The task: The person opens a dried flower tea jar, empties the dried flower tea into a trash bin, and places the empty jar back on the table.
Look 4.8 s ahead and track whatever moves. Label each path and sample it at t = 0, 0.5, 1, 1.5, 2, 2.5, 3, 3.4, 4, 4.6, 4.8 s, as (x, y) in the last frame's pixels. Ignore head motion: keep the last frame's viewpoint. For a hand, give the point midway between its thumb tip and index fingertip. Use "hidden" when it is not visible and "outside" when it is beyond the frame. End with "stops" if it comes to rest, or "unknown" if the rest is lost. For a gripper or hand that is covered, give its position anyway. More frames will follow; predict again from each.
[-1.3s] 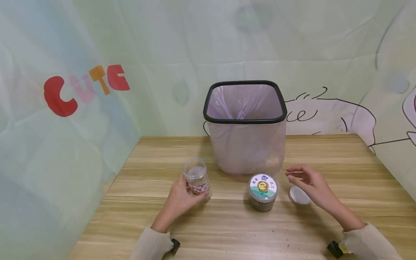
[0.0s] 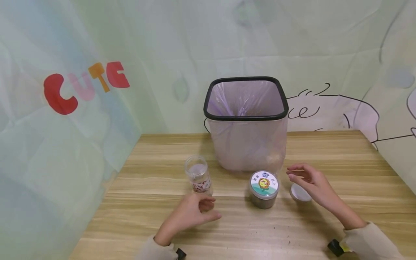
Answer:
wide clear flower tea jar: (263, 195) (263, 195) (263, 195) (263, 195) (262, 194) (261, 192) (261, 188) (260, 186) (257, 180) stops
round lid with cartoon lion label: (264, 183) (264, 183) (264, 183) (264, 183) (264, 184) (265, 183) (267, 183) (266, 181) (267, 175) stops
left hand: (211, 206) (235, 195) (246, 187) (253, 187) (255, 187) (257, 188) (258, 187) (257, 185) (256, 181) stops
right hand: (279, 171) (280, 172) (280, 173) (278, 173) (275, 172) (260, 178) (252, 182) (252, 180) (251, 174) stops

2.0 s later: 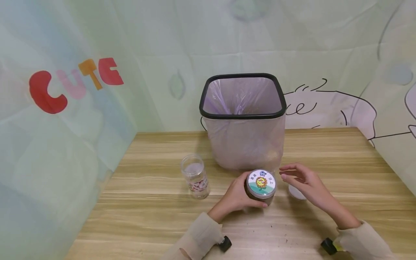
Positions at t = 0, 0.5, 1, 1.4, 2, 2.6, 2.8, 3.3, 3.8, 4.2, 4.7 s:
wide clear flower tea jar: (259, 194) (259, 191) (258, 187) (258, 186) (254, 180) (252, 179) (251, 180) (250, 179) (250, 179) (250, 180) (248, 177)
round lid with cartoon lion label: (261, 183) (262, 182) (264, 182) (264, 180) (264, 175) (264, 175) (264, 176) (264, 176) (264, 177) (265, 179) (263, 174)
left hand: (252, 186) (254, 187) (255, 186) (254, 184) (253, 180) (252, 181) (252, 181) (250, 180) (249, 178) (248, 179) (248, 176)
right hand: (272, 171) (258, 177) (250, 181) (249, 179) (249, 174) (248, 175) (248, 175) (247, 176) (248, 180) (248, 181) (247, 174)

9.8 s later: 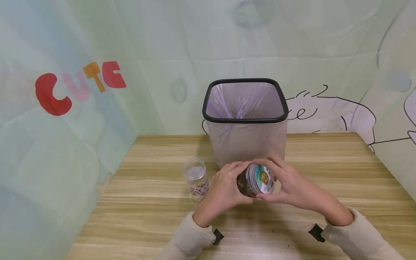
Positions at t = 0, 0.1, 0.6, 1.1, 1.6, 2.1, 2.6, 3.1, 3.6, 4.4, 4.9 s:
wide clear flower tea jar: (248, 181) (248, 181) (247, 181) (245, 180) (242, 177) (242, 177) (242, 177) (243, 177) (244, 177) (243, 175) (243, 173)
round lid with cartoon lion label: (263, 179) (263, 180) (265, 180) (268, 177) (271, 179) (272, 188) (272, 196) stops
left hand: (245, 180) (245, 180) (243, 180) (239, 181) (233, 177) (233, 176) (234, 177) (234, 177) (235, 177) (236, 176) (237, 174)
right hand: (246, 178) (247, 180) (250, 179) (254, 176) (257, 178) (256, 188) (256, 195) (256, 196) (256, 197) (271, 167) (284, 128)

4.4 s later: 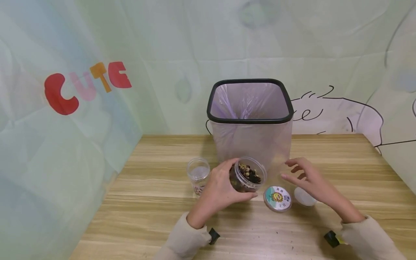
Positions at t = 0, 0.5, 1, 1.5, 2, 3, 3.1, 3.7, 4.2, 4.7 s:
wide clear flower tea jar: (247, 176) (247, 174) (248, 172) (245, 169) (235, 162) (211, 124) (209, 119) (203, 97) (210, 87) (220, 86)
left hand: (240, 176) (241, 174) (241, 173) (239, 170) (231, 162) (207, 122) (205, 118) (198, 97) (204, 87) (213, 87)
right hand: (276, 168) (288, 129) (274, 106) (268, 108) stops

